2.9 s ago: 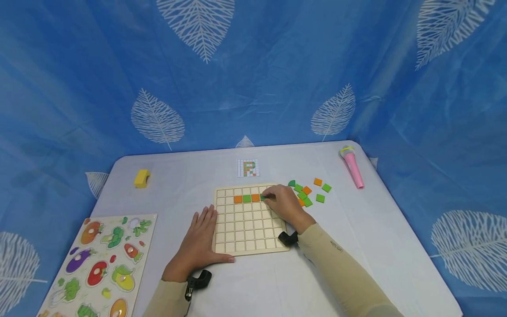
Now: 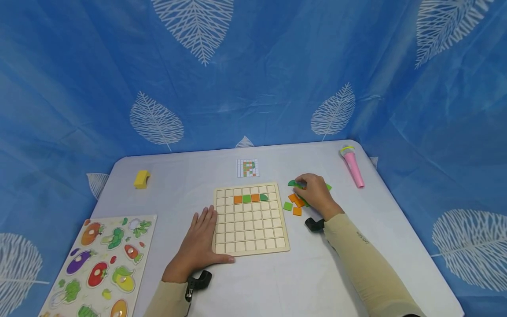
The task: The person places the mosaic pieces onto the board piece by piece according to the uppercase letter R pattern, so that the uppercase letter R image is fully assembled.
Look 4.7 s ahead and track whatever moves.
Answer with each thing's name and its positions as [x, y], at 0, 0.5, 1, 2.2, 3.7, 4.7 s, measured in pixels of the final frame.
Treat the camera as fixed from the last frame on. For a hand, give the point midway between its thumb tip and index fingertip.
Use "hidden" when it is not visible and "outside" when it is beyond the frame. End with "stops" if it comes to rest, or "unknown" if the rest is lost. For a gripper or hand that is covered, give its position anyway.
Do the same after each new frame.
light green square tile: [299, 187] [300, 188] [299, 187] [278, 198] [265, 206] [265, 206]
right hand: [297, 186] [297, 187] [297, 187] [277, 198] [264, 208] [268, 206]

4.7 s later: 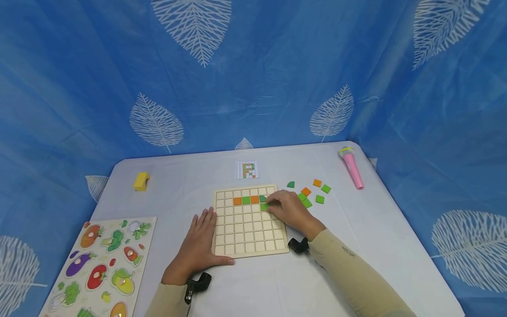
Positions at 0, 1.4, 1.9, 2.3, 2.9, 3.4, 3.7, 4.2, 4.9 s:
right hand: [267, 207] [286, 187] [287, 186] [288, 185] stops

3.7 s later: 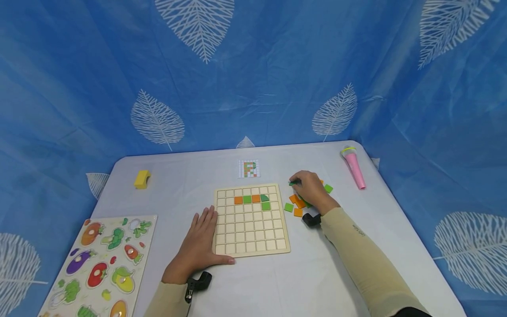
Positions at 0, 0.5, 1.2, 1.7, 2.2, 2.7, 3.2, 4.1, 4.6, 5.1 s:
dark green quarter-circle tile: [294, 183] [294, 183] [295, 183] [291, 185] [283, 190] [276, 202] [266, 215] stops
right hand: [293, 184] [294, 185] [293, 186] [290, 186] [284, 189] [276, 200] [270, 213] [268, 217] [268, 218] [282, 202]

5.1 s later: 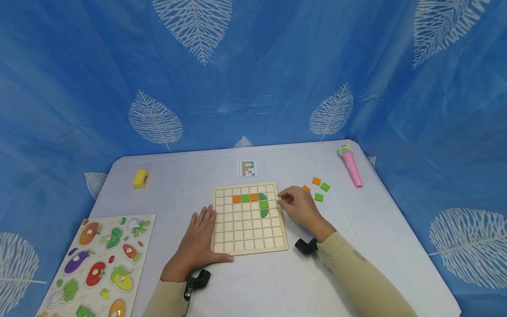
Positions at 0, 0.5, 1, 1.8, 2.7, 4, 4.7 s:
orange square tile: [291, 197] [291, 197] [291, 197] [292, 198] [292, 198] [291, 198] [273, 206]
right hand: [280, 201] [286, 196] [287, 196] [290, 194] [291, 197] [290, 197] [272, 207]

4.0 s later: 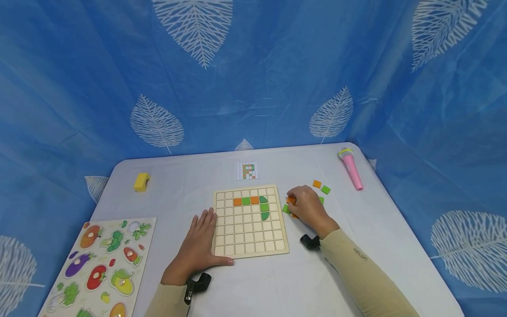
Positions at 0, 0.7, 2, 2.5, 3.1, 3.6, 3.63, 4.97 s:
orange square tile: [292, 201] [274, 209] [256, 217] stops
right hand: [291, 200] [273, 210] [254, 220] [258, 216] [269, 208] [282, 200] [283, 199] [293, 193]

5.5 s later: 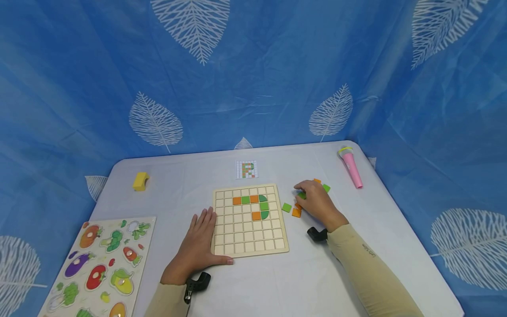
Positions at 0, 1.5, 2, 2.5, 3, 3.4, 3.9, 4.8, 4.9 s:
light green square tile: [301, 195] [302, 196] [301, 195] [282, 199] [252, 212] [246, 216] stops
right hand: [297, 193] [303, 196] [301, 193] [280, 198] [250, 213] [243, 218] [246, 219] [250, 216] [252, 215]

